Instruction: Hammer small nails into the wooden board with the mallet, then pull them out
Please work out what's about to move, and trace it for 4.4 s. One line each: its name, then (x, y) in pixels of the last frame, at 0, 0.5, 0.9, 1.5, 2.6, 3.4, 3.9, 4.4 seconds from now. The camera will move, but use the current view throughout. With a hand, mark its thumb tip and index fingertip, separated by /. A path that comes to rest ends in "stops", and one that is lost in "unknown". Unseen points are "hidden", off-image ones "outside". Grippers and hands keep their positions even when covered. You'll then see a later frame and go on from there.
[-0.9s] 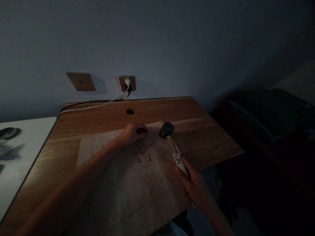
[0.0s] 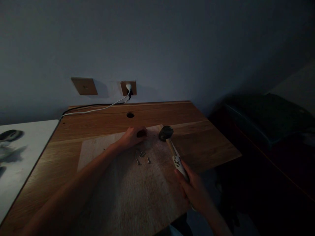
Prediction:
rubber mallet with wooden handle: (175, 155) (172, 155) (162, 153) (168, 150) (173, 152) (177, 152) (169, 152) hidden
left hand: (145, 137)/(146, 136) (145, 137)/(147, 137) (144, 142)/(147, 133) (146, 138)/(147, 138) (152, 137)/(154, 136) (153, 139)/(153, 133) (153, 142)/(152, 130) (153, 141)/(153, 130)
right hand: (176, 169)/(175, 160) (175, 170)/(174, 160) (166, 167)/(164, 156) (169, 166)/(168, 156) (175, 166)/(174, 156) (179, 166)/(178, 157) (172, 166)/(170, 155) unknown

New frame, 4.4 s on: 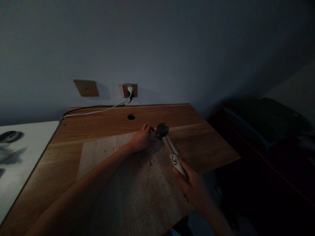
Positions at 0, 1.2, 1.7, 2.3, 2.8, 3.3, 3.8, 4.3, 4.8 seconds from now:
rubber mallet with wooden handle: hidden (173, 153) (177, 157) (178, 157) (178, 157) (178, 156) (160, 156) (159, 157) (166, 160)
left hand: (154, 143)/(154, 132) (158, 144)/(155, 131) (148, 139)/(149, 138) (139, 146)/(141, 147) (137, 141)/(140, 141) (142, 142)/(142, 141) (141, 142)/(142, 141) (140, 146)/(140, 136) (135, 150)/(134, 147)

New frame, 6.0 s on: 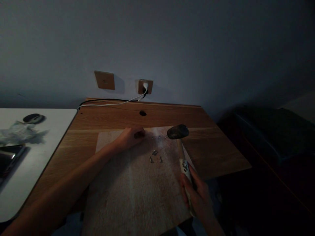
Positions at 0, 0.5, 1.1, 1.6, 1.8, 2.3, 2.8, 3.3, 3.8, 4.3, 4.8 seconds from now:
rubber mallet with wooden handle: (183, 159) (181, 160) (167, 157) (170, 157) (172, 157) (177, 160) (176, 160) (175, 161) (166, 160) (162, 157) (156, 157)
small metal nail: (154, 151) (154, 151) (154, 151) (154, 151) (154, 151) (147, 144) (140, 136) (141, 138) hidden hidden hidden
left hand: (142, 137)/(144, 137) (144, 139)/(144, 140) (144, 139)/(147, 137) (142, 144)/(145, 131) (147, 145)/(147, 139) (151, 153)/(156, 154) (136, 138)/(139, 138) (138, 140)/(141, 141) (138, 139)/(138, 139) (136, 143)/(141, 135) (139, 143)/(139, 133)
right hand: (181, 172)/(182, 163) (180, 173)/(182, 163) (168, 171)/(167, 160) unknown

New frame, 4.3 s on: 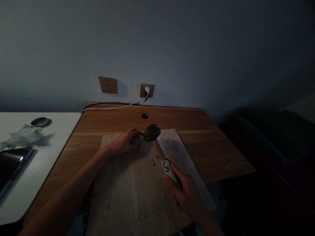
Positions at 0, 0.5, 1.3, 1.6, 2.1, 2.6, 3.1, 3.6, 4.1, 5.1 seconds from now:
rubber mallet with wooden handle: (164, 160) (158, 160) (178, 162) (178, 163) (178, 162) (173, 162) (160, 160) (156, 159) (164, 160) (179, 162)
small metal nail: (154, 163) (154, 163) hidden hidden (135, 140) (136, 142) (136, 142) hidden hidden (134, 144)
left hand: (138, 146)/(143, 138) (141, 146)/(141, 136) (146, 155)/(151, 152) (153, 166)/(154, 170) (131, 143)/(135, 142) (134, 144)/(137, 143) (130, 143)/(136, 144) (131, 144)/(136, 142) (132, 151)/(136, 134) (153, 156)/(153, 156)
right hand: (165, 175)/(164, 161) (160, 174)/(158, 161) (179, 177)/(179, 166) (179, 176)/(179, 166) (179, 176)/(178, 166) (173, 176)/(172, 166) (160, 176)/(160, 162) (156, 175)/(156, 161) unknown

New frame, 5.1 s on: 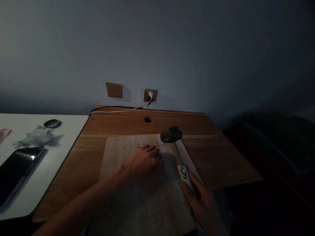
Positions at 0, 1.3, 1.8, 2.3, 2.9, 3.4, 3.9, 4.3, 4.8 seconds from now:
rubber mallet with wooden handle: (181, 166) (175, 168) (159, 165) (155, 164) (154, 165) (196, 159) (189, 162) (189, 162) (172, 163)
small metal nail: (164, 166) (164, 166) (164, 166) (164, 166) (164, 166) (145, 155) (126, 144) (125, 146) (125, 146)
left hand: (155, 159)/(156, 160) (130, 148)/(132, 148) (128, 147)/(133, 146) (130, 150)/(133, 144) (132, 152)/(132, 137) (167, 173)/(164, 175) (127, 146)/(130, 145) (123, 147)/(125, 147) (124, 147)/(124, 147)
right hand: (181, 180)/(180, 170) (175, 182)/(174, 169) (157, 180)/(157, 167) (151, 179)/(151, 165) (153, 182)/(152, 166) (192, 172)/(189, 172) (187, 175)/(185, 170) (186, 176)/(184, 171) (171, 177)/(168, 167)

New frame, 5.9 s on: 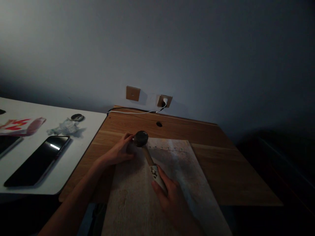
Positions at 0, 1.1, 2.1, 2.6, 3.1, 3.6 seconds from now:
rubber mallet with wooden handle: (153, 166) (242, 161) stops
light wooden board: (159, 186) (159, 186) (159, 186) (228, 164) stops
left hand: (132, 154)/(138, 139) (124, 159)/(126, 147) (184, 173)/(192, 166) (209, 181)/(208, 164) (216, 183)/(213, 163) (210, 176)/(207, 166)
right hand: (154, 181)/(154, 166) (178, 213)/(171, 201) (251, 215)/(254, 199) (262, 185)/(263, 183) (269, 184)/(279, 185) (272, 190)/(270, 186)

